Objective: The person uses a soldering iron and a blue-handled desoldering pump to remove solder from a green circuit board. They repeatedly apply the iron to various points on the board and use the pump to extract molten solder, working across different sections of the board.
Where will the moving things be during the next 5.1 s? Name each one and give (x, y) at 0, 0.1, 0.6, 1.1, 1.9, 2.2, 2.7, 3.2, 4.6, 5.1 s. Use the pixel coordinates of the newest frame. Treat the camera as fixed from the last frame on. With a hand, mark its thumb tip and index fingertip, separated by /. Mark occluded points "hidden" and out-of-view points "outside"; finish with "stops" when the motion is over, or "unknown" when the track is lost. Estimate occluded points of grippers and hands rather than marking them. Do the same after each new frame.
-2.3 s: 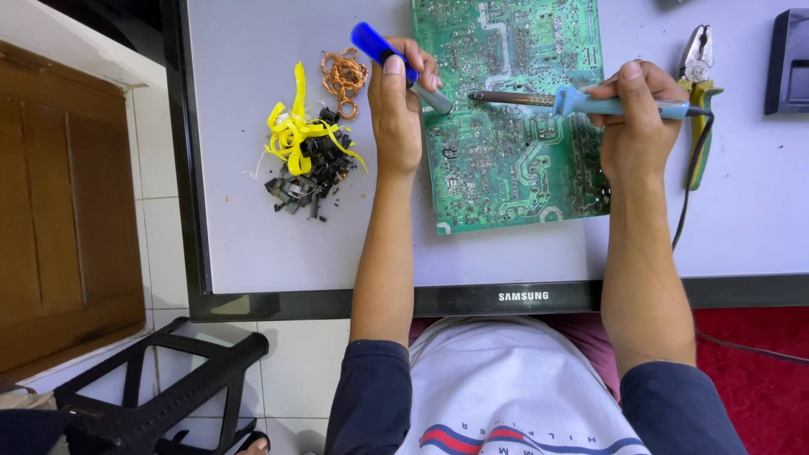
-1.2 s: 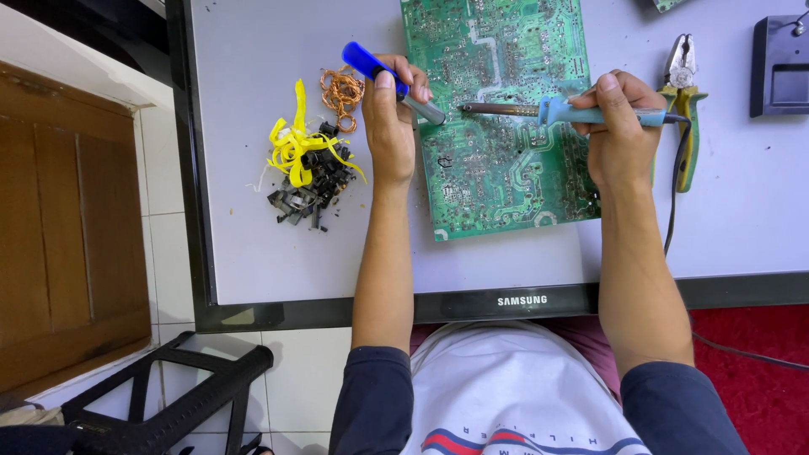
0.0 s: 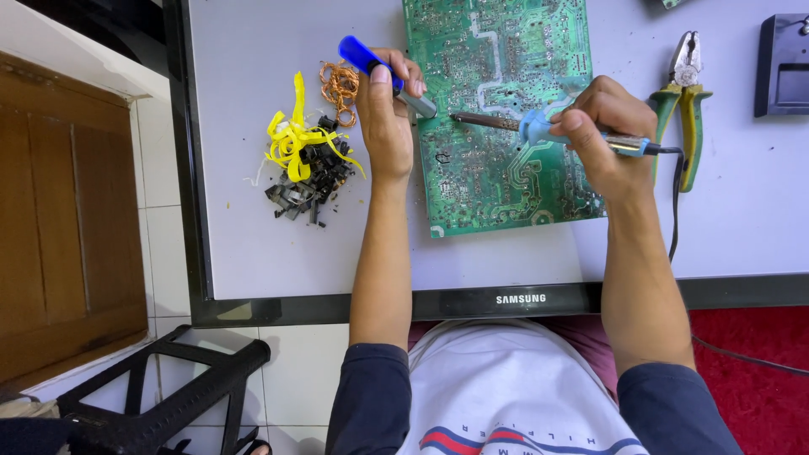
light blue soldering iron: (554, 130) (550, 132) (536, 131) (520, 59) (586, 96) (583, 94) (561, 100) (562, 107) (571, 107) (575, 108)
blue-handled desoldering pump: (389, 78) (389, 77) (391, 77) (388, 78) (400, 79) (415, 75) (380, 88) (392, 78) (394, 80) (420, 78)
left hand: (384, 72)/(404, 78) (382, 71)/(404, 78) (384, 71)/(406, 77) (381, 70)/(402, 77) (390, 71)/(414, 77) (432, 73)/(441, 73) (336, 89)/(393, 96) (387, 72)/(409, 73) (384, 73)/(409, 66) (446, 84)/(441, 62)
right hand: (565, 112)/(558, 132) (554, 125)/(551, 136) (522, 130)/(543, 146) (530, 5)/(519, 46) (623, 52)/(614, 75) (622, 49)/(612, 74) (590, 54)/(579, 83) (584, 77)/(572, 101) (595, 79)/(583, 100) (600, 75)/(585, 95)

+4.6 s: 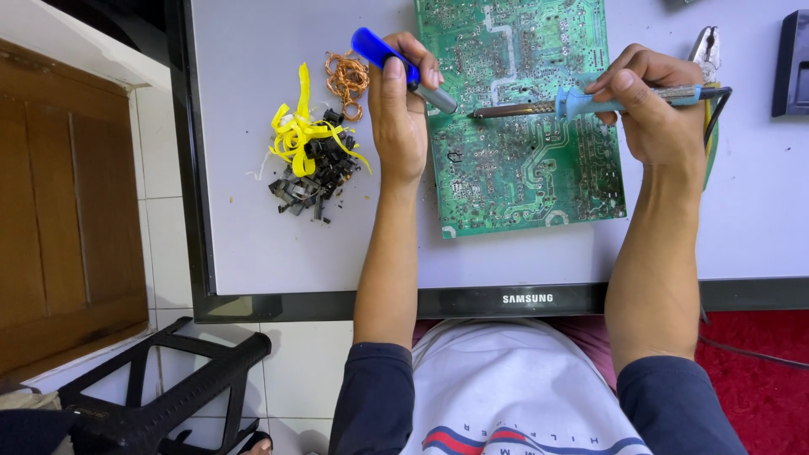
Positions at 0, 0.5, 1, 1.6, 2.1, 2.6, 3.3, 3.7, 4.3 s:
light blue soldering iron: (587, 104) (591, 104) (583, 98) (574, 112) (569, 126) (587, 101) (570, 124) (580, 121) (553, 144)
blue-handled desoldering pump: (406, 72) (433, 71) (401, 65) (407, 73) (407, 70) stops
left hand: (396, 65)/(422, 58) (461, 78)/(455, 54) (424, 59)/(422, 49) (399, 64)/(426, 72) (404, 63)/(431, 60) (406, 61)/(433, 59) (408, 64)/(437, 62) (406, 60)/(434, 61) (402, 58)/(431, 59)
right hand: (613, 75)/(600, 96) (618, 71)/(601, 91) (614, 61)/(596, 86) (586, 103)/(582, 117) (571, 142)/(577, 144) (622, 57)/(616, 92) (580, 115)/(580, 132) (613, 86)/(600, 116) (546, 136)/(556, 153)

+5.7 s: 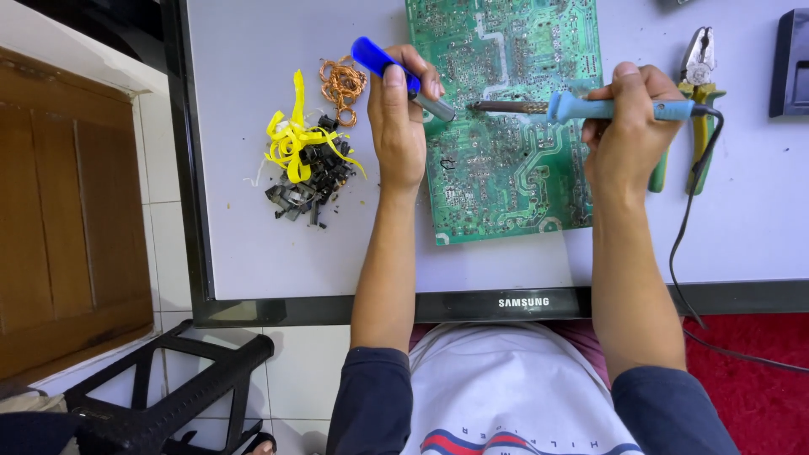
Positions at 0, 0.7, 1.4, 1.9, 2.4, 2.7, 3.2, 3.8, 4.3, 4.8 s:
light blue soldering iron: (582, 109) (591, 111) (567, 121) (566, 124) (576, 125) (579, 118) (586, 110) (598, 107) (624, 79) (589, 83)
blue-handled desoldering pump: (406, 80) (421, 80) (395, 96) (407, 80) (403, 81) (399, 80) (415, 81) (430, 78) (392, 115) (387, 114)
left hand: (395, 72)/(422, 72) (447, 80)/(452, 81) (376, 89)/(416, 113) (415, 77)/(437, 77) (406, 77)/(427, 72) (398, 74)/(418, 70) (412, 77)/(434, 75) (451, 76)/(460, 71) (413, 97)/(412, 91) (406, 98)/(405, 90)
right hand: (624, 67)/(609, 98) (633, 70)/(625, 103) (594, 87)/(576, 109) (590, 112)/(580, 125) (598, 121)/(588, 129) (605, 91)/(592, 110) (619, 73)/(601, 96) (636, 68)/(615, 93) (690, 52)/(669, 70) (642, 54)/(621, 74)

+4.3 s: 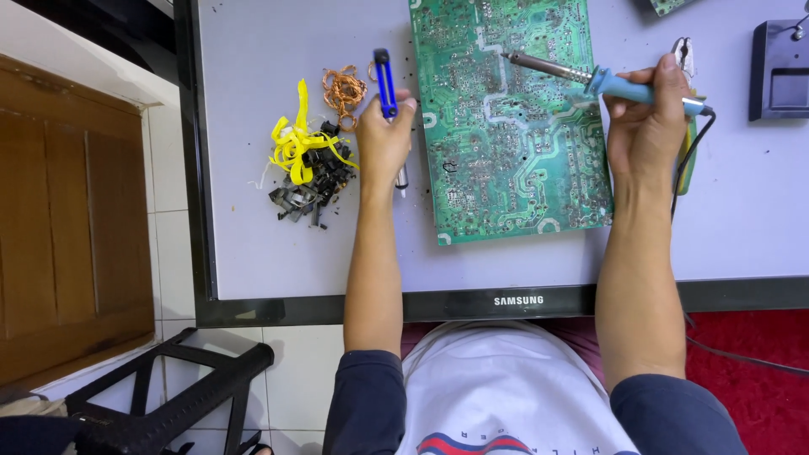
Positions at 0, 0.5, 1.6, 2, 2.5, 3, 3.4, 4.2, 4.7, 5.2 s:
light blue soldering iron: (609, 85) (576, 89) (641, 103) (635, 104) (619, 112) (614, 111) (614, 109) (587, 89) (563, 92) (607, 117)
blue-handled desoldering pump: (391, 120) (386, 120) (430, 137) (448, 116) (425, 135) (417, 135) (416, 134) (418, 128) (418, 98) (462, 94)
green circuit board: (508, 120) (489, 112) stops
left hand: (411, 103)/(410, 98) (405, 104)/(403, 97) (428, 128)/(449, 162) (456, 116)/(474, 119) (427, 134)/(449, 140) (421, 132)/(443, 137) (419, 132)/(441, 137) (416, 122)/(440, 123) (407, 92)/(433, 86) (455, 87)/(480, 87)
right hand: (669, 59)/(651, 76) (625, 61)/(607, 80) (684, 90)/(677, 90) (680, 91)/(675, 92) (655, 92)/(659, 92) (651, 90)/(651, 93) (649, 90)/(650, 91) (584, 69)/(606, 69) (553, 79)/(570, 79) (626, 121)/(642, 100)

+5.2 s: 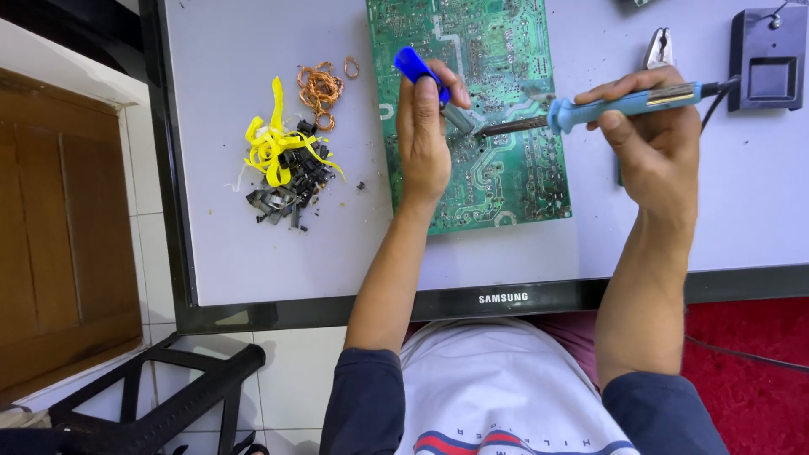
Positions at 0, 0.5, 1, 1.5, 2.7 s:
light blue soldering iron: (584, 111) (606, 106) (603, 102) (592, 102) (537, 84)
blue-handled desoldering pump: (435, 91) (455, 92) (428, 96) (408, 117) (409, 90)
left hand: (427, 84)/(453, 82) (469, 102)/(482, 85) (456, 100)/(456, 93) (388, 104)/(428, 135) (403, 80)/(428, 88)
right hand: (603, 115)/(619, 93) (633, 95)/(647, 81) (636, 88)/(645, 82) (625, 85)/(632, 81) (528, 73)/(546, 69)

